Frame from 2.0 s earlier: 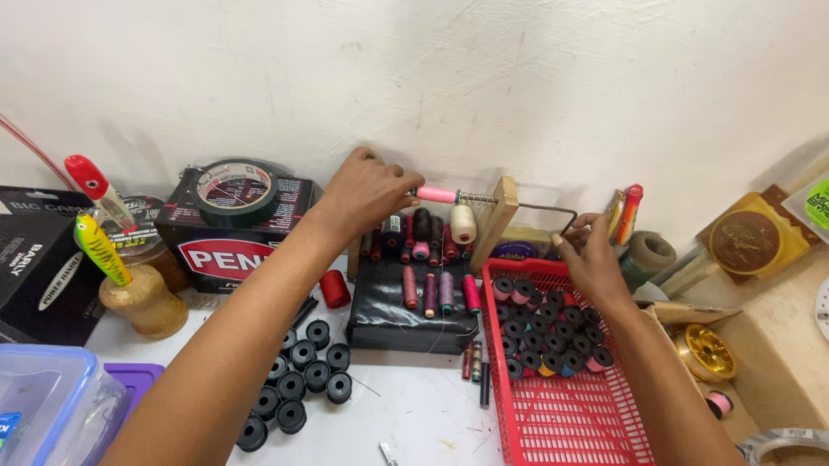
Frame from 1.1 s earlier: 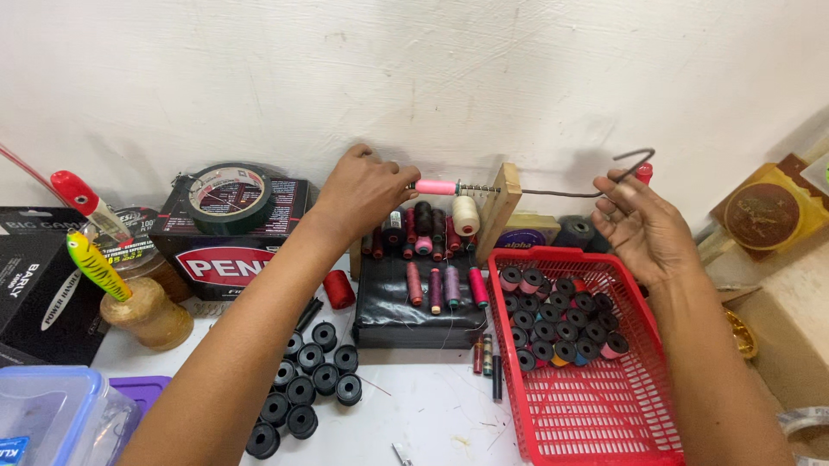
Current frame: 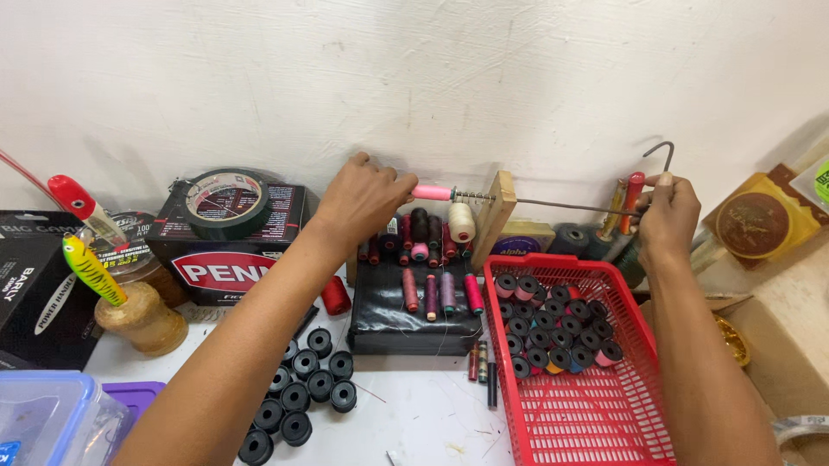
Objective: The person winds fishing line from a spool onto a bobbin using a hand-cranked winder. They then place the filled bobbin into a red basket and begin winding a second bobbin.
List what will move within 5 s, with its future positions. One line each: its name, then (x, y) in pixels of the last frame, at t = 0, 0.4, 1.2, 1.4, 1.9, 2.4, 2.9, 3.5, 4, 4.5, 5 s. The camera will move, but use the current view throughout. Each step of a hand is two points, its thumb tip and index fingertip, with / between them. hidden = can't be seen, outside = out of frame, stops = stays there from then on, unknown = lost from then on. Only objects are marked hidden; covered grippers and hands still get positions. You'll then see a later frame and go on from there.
pink thread spool: (431, 193) (431, 193) (431, 190) (430, 189) (432, 188) (432, 188) (432, 188) (393, 189) (372, 245) (433, 265) (440, 249)
metal coil spring: hidden hidden hidden hidden (311, 234) (324, 261) (321, 261) (311, 260) (321, 268) (357, 298) (373, 285)
left hand: (410, 192)/(397, 191) (402, 186)/(401, 195) (403, 188)/(396, 190) (403, 182)/(396, 186) (329, 232)/(339, 251) (338, 244)/(345, 276) (341, 245)/(344, 273) (322, 249)/(345, 244) (368, 254)/(351, 228) (421, 279)/(411, 254) (427, 264)/(420, 253)
right hand: (668, 176)/(646, 182) (655, 183)/(639, 190) (437, 208)/(431, 166) (436, 201)/(435, 184) (436, 201)/(436, 184) (438, 205)/(434, 176) (435, 201)/(435, 183) (396, 197)/(394, 182) (381, 246)/(378, 232) (439, 285)/(426, 234) (446, 342)/(428, 328)

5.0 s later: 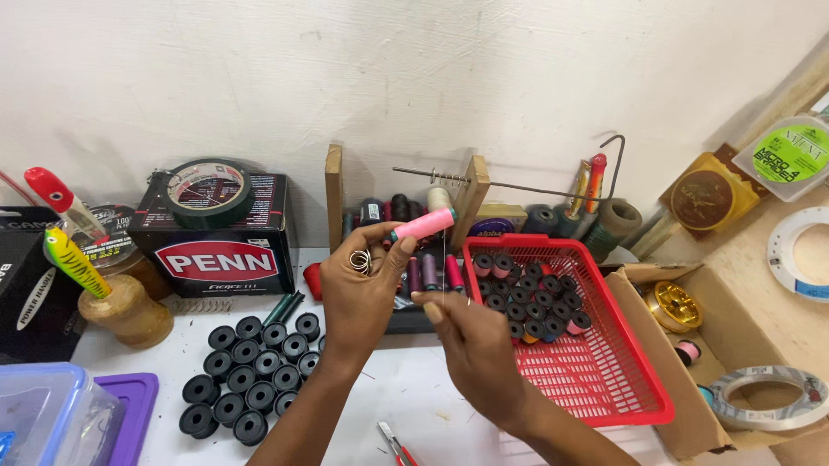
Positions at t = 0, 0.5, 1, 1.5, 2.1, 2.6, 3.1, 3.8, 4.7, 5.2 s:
pink thread spool: (422, 225) (454, 282) (411, 237) (394, 236) (414, 301) (407, 291) (415, 261) (431, 260) (433, 271) (435, 274)
metal coil spring: (361, 261) (382, 277) (349, 258) (333, 251) (358, 277) (363, 279) (373, 261) (388, 267) (374, 267) (381, 276)
left hand: (412, 238)/(404, 230) (445, 276)/(445, 273) (403, 239)/(401, 242) (385, 238)/(384, 242) (410, 289)/(411, 289) (404, 290)/(399, 283) (413, 260)/(410, 254) (414, 271)/(401, 254) (403, 269)/(394, 265) (403, 281)/(394, 283)
right hand: (432, 310)/(415, 299) (446, 282)/(437, 299) (420, 339)/(410, 342) (410, 326)/(418, 336) (439, 280)/(426, 292) (439, 271)/(435, 275) (460, 236)/(442, 226) (431, 260)/(438, 256) (430, 298)/(431, 267) (431, 296)/(432, 271)

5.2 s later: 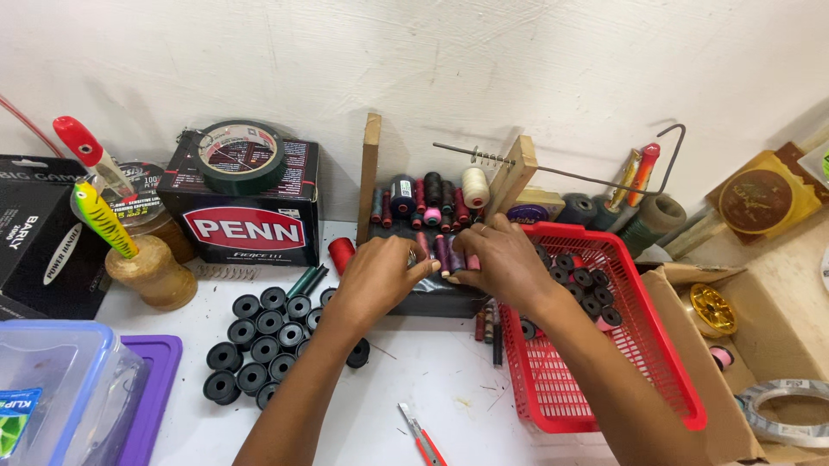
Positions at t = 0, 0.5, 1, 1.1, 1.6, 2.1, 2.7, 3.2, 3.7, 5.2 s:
lavender thread spool: (456, 255) (459, 273) (471, 297) (481, 297) (500, 282) (499, 247) (505, 249) (436, 195) (413, 150) (453, 152)
metal coil spring: (412, 258) (411, 260) (414, 257) (414, 261) (420, 270) (443, 289) (408, 241) (404, 226) hidden (428, 231)
left hand: (436, 264)/(425, 266) (432, 260)/(423, 262) (448, 263)/(444, 265) (453, 268)/(453, 271) (459, 295)/(461, 288) (481, 319)/(475, 317) (464, 268)/(460, 224) (428, 196)/(432, 194) (401, 146)/(411, 152) (382, 192)/(445, 190)
right hand: (460, 282)/(463, 256) (453, 288)/(453, 264) (499, 301)/(476, 284) (515, 294)/(486, 276) (531, 272)/(499, 260) (525, 260)/(513, 239) (531, 252)/(515, 233) (505, 197)/(481, 196) (587, 165)/(574, 176) (571, 192)/(576, 196)

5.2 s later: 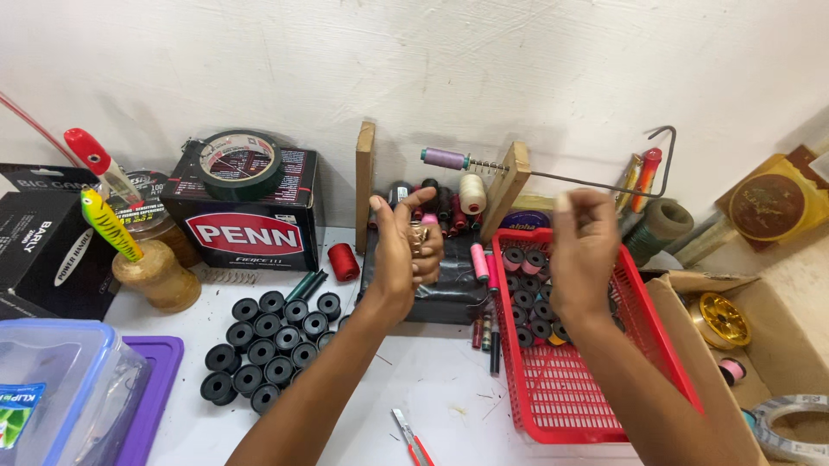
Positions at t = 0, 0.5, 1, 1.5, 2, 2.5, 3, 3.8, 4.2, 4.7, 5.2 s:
metal coil spring: (418, 236) (430, 257) (437, 266) (453, 253) (446, 259) (423, 229) (403, 172) (408, 167) (406, 167) (410, 165) (412, 161)
left hand: (371, 197)/(436, 195) (379, 238)/(442, 203) (417, 282)/(437, 215) (461, 258)/(465, 238) (461, 264)/(456, 236) (445, 231)/(445, 215) (418, 166)/(409, 157) (425, 161)/(422, 144) stops
right hand: (562, 196)/(567, 200) (434, 267)/(437, 238) (441, 281)/(448, 249) (472, 256)/(480, 246) (469, 268)/(485, 238) (488, 261)/(513, 207) (670, 171)/(707, 171) (662, 177)/(676, 163) (666, 172)/(680, 162) (661, 174)/(678, 161) (656, 175)/(672, 157)

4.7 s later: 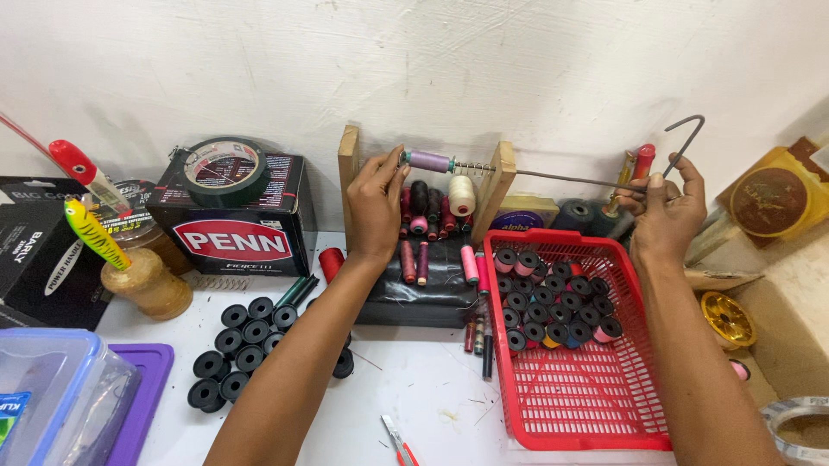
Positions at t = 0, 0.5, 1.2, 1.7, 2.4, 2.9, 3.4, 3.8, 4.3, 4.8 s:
bent metal crank rod: (573, 179) (571, 179) (571, 178) (572, 179) (569, 181) (568, 181) (568, 182) (568, 182) (565, 180) (536, 173)
metal coil spring: (395, 168) (398, 164) (398, 168) (395, 167) (396, 160) (397, 156) (397, 153) (398, 151) (395, 157) (397, 159)
left hand: (403, 169)/(403, 145) (405, 168)/(403, 144) (409, 169)/(414, 146) (404, 171)/(410, 143) (394, 159)/(399, 157) (387, 159)/(412, 150) (362, 160)/(407, 141) (394, 154)/(406, 142) (391, 169)/(421, 137) (395, 169)/(413, 149)
right hand: (655, 173)/(673, 159) (650, 174)/(666, 155) (654, 171)/(667, 152) (649, 170)/(659, 154) (643, 178)/(651, 159) (645, 178)/(653, 160) (647, 181)/(657, 167) (644, 181)/(655, 165) (641, 175)/(646, 157) (606, 167)/(616, 148)

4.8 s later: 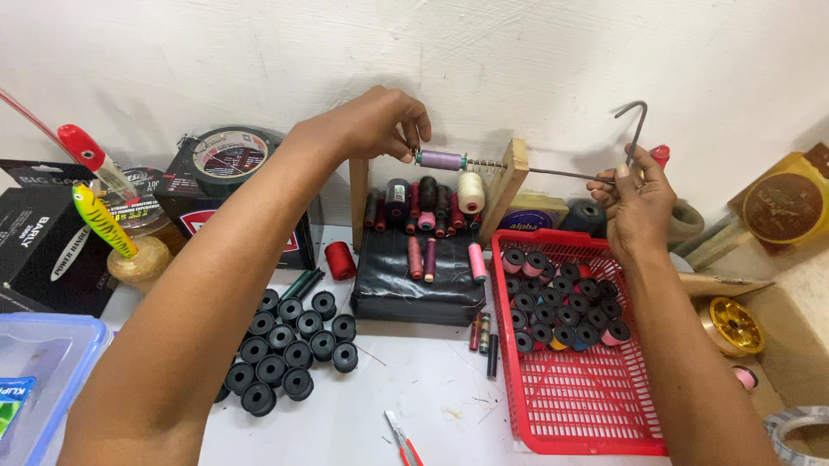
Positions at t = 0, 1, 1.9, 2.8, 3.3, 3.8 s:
bent metal crank rod: (547, 171) (548, 171) (540, 171) (515, 168) (519, 168) (510, 175)
left hand: (404, 163)/(423, 143) (404, 159)/(422, 147) (406, 164)/(421, 147) (404, 165)/(421, 155) (409, 166)/(421, 153) (406, 164)/(413, 129)
right hand: (619, 166)/(629, 148) (622, 164)/(643, 144) (606, 166)/(628, 151) (585, 181)/(587, 182) (583, 225)/(569, 204) (561, 273)/(558, 229)

